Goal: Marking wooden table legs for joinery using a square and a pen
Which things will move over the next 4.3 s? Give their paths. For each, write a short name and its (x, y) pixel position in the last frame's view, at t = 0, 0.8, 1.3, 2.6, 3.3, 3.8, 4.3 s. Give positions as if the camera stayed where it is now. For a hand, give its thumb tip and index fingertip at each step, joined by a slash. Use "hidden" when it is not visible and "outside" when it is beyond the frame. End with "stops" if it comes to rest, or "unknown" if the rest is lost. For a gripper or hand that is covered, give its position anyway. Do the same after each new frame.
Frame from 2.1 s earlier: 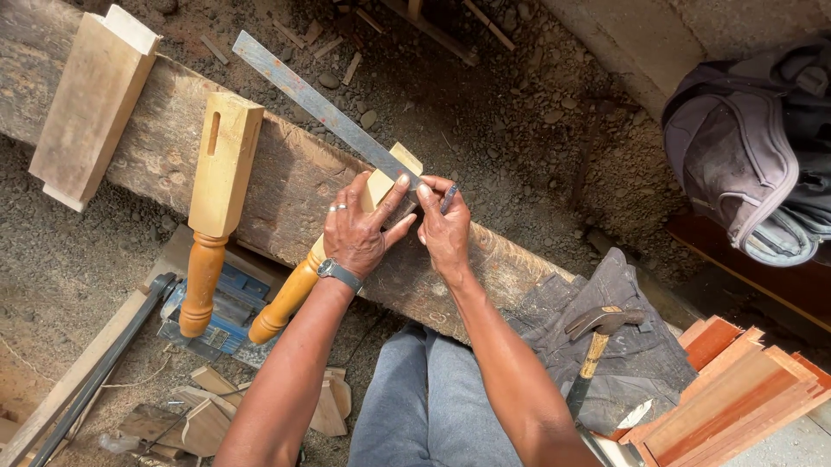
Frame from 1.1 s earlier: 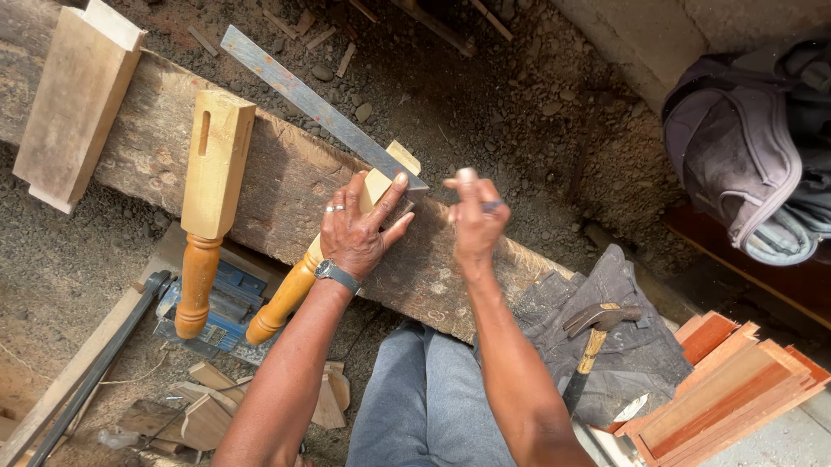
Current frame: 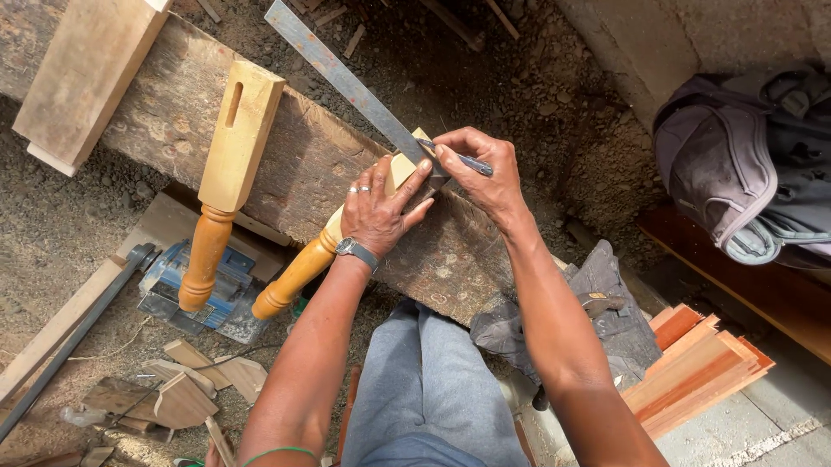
turned wooden table leg: (340, 226) (342, 225) (335, 211) (307, 195) stops
metal try square: (360, 96) (354, 98) (489, 89) (365, 89) (366, 89) (361, 83) (359, 81)
dark pen: (461, 158) (465, 181) (547, 210) (457, 189) (458, 189) (500, 164) (440, 162)
left hand: (430, 200)/(429, 164) (424, 202)/(424, 168) (370, 196)/(357, 159) (410, 197)/(409, 157) stops
right hand: (437, 152)/(434, 144) (450, 181)/(442, 180) (520, 196)/(508, 189) (439, 183)/(440, 177) (439, 182)/(440, 178) (523, 142)/(491, 135) (425, 155)/(420, 137)

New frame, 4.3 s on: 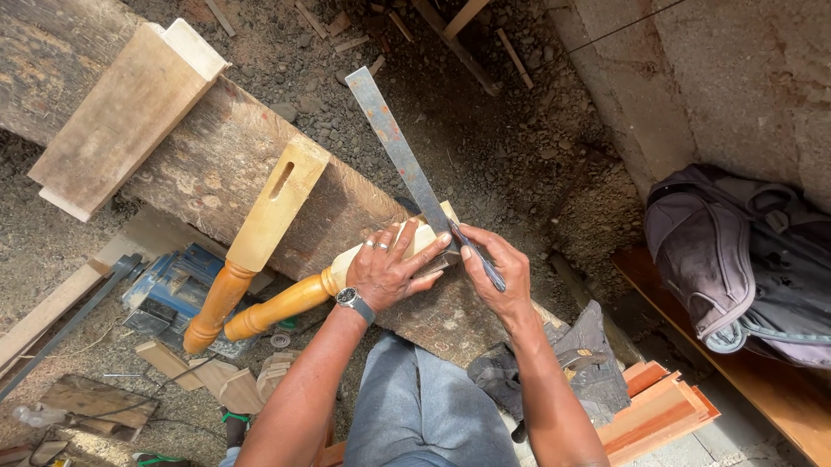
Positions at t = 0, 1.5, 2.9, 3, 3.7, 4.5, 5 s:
metal try square: (403, 161) (548, 183) (400, 157) stops
dark pen: (478, 257) (564, 298) (490, 255) (492, 255) (495, 255) (481, 242) (506, 279)
left hand: (441, 273)/(446, 240) (404, 271)/(394, 233) (440, 268)/(445, 237) stops
right hand: (465, 249)/(461, 230) (542, 281)/(536, 272) (463, 242)/(463, 240) (463, 242)/(464, 239) (468, 241)/(468, 238) (471, 232)/(465, 221) (497, 270)/(491, 266)

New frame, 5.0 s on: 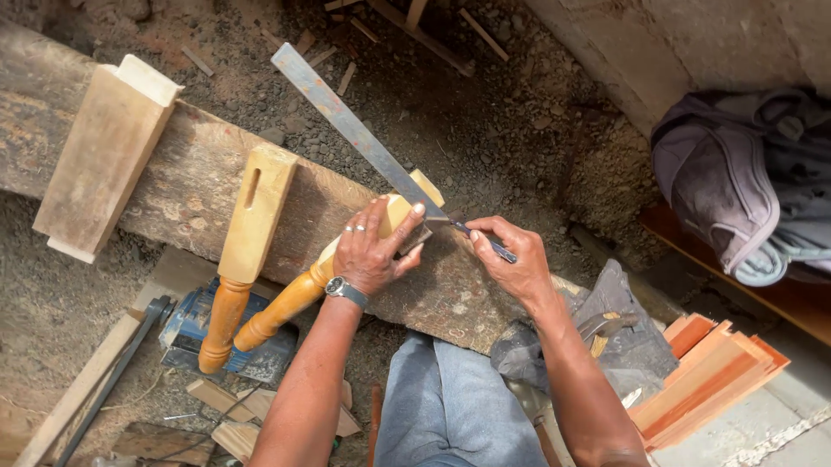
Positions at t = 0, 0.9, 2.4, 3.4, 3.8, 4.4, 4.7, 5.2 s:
metal try square: (360, 137) (456, 143) (369, 132) (362, 133) stops
dark pen: (486, 241) (530, 242) (458, 227) (484, 215) (462, 206) (460, 199) (454, 203) (451, 203)
left hand: (423, 242)/(421, 209) (420, 245)/(392, 202) (424, 234)/(431, 205) (419, 241)/(421, 205) stops
right hand: (474, 233)/(468, 231) (505, 232)/(500, 222) (433, 215)/(430, 213) (493, 216)/(475, 196) (458, 206)/(448, 185) (448, 196)/(437, 181) (442, 201)/(429, 183) (440, 200)/(427, 182)

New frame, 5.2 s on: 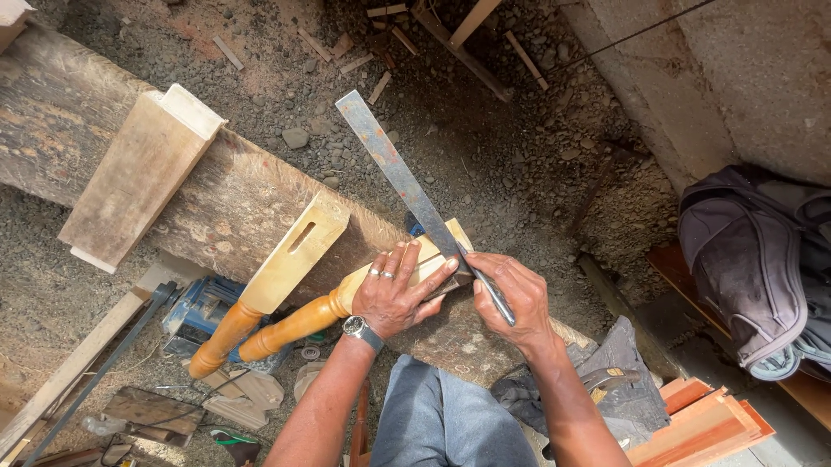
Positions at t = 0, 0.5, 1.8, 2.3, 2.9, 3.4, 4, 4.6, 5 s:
turned wooden table leg: (265, 288) (265, 288) (282, 367) (446, 353) (472, 368) (477, 367) (480, 367) (468, 367) (462, 364)
metal try square: (403, 182) (403, 181) (612, 361) (533, 279) stops
dark pen: (488, 287) (505, 312) (597, 464) (555, 364) (562, 353) (560, 352) (563, 352) (599, 366) (595, 368)
left hand: (444, 292)/(453, 264) (442, 294)/(452, 266) (311, 363)/(269, 354) (461, 358)/(474, 329) (523, 357)/(552, 344) (529, 359)/(552, 344) stops
right hand: (477, 282)/(466, 260) (498, 306)/(483, 287) (582, 440)/(571, 422) (539, 361)/(533, 342) (547, 346)/(543, 336) (549, 343)/(546, 334) (554, 342)/(551, 334) (591, 358)/(590, 345) (586, 359)/(584, 349)

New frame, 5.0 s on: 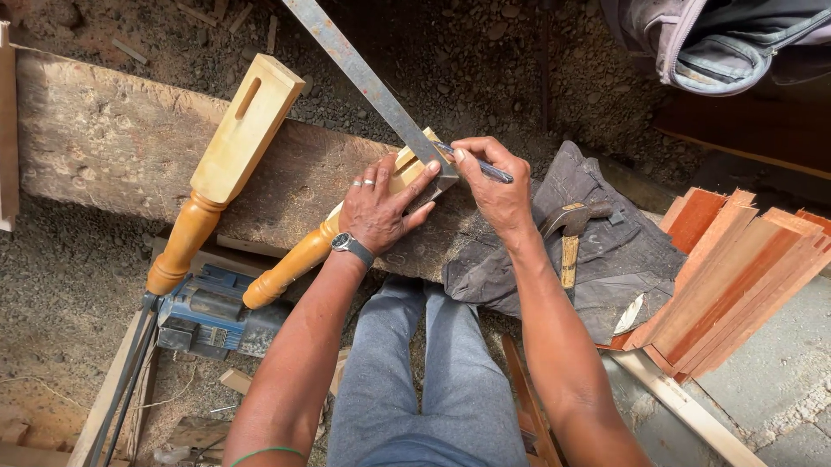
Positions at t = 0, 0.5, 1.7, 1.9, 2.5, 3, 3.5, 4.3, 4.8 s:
turned wooden table leg: (340, 221) (341, 221) (376, 226) (373, 222) (376, 220) (378, 218) (379, 217) (353, 229) (354, 229)
metal try square: (371, 88) (371, 87) (388, 105) (373, 106) (387, 103) (393, 104) (398, 106) (388, 101) (391, 101)
dark pen: (476, 163) (483, 192) (485, 199) (471, 201) (478, 196) (478, 195) (484, 194) (483, 164) (503, 189)
left hand: (432, 202)/(434, 167) (432, 206)/(430, 163) (412, 201)/(398, 152) (437, 212)/(414, 157) (437, 210)/(445, 173) stops
right hand: (458, 152)/(455, 144) (473, 182)/(457, 186) (460, 186)/(451, 186) (449, 192)/(441, 195) (458, 183)/(453, 177) (460, 180)/(453, 174) (469, 180)/(464, 171) (465, 153)/(461, 142) (489, 178)/(483, 176)

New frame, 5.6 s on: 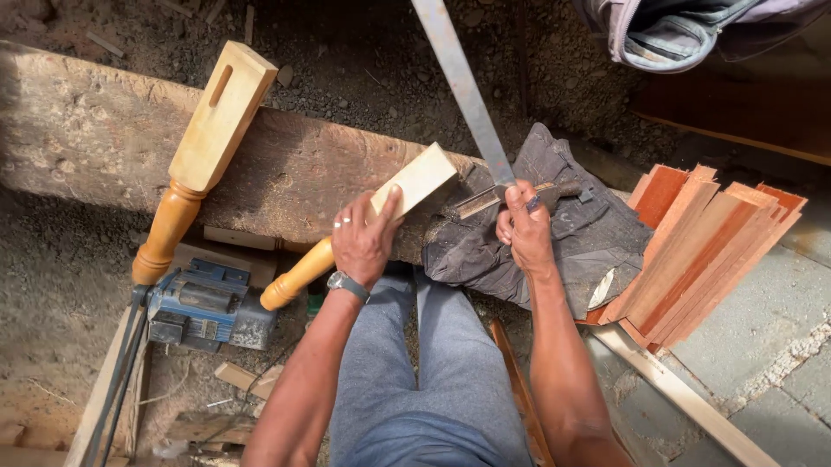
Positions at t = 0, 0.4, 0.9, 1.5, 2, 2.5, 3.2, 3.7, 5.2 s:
turned wooden table leg: (356, 230) (321, 200) (336, 194) (338, 191) (332, 192) (315, 201) (311, 203) (317, 204) (363, 205)
metal try square: (465, 88) (330, 82) (340, 84) (341, 82) (340, 81) (337, 84) (341, 85) (436, 79) (343, 90)
dark pen: (532, 204) (448, 173) (428, 160) (428, 159) (459, 155) (427, 122) (465, 159) (495, 172) (447, 174)
left hand: (400, 216)/(395, 186) (363, 189)/(352, 154) (397, 178)/(391, 134) (396, 173)/(399, 141) (395, 174)/(397, 141) (393, 177)/(390, 143) (394, 178)/(393, 144) (380, 163)/(348, 129) (417, 188)/(419, 159)
right hand: (510, 189)/(499, 190) (427, 170)/(418, 173) (408, 149)/(401, 153) (410, 147)/(402, 148) (439, 138)/(426, 142) (402, 111)/(400, 109) (440, 139)/(436, 151) (471, 164)/(461, 159) (431, 164)/(424, 161)

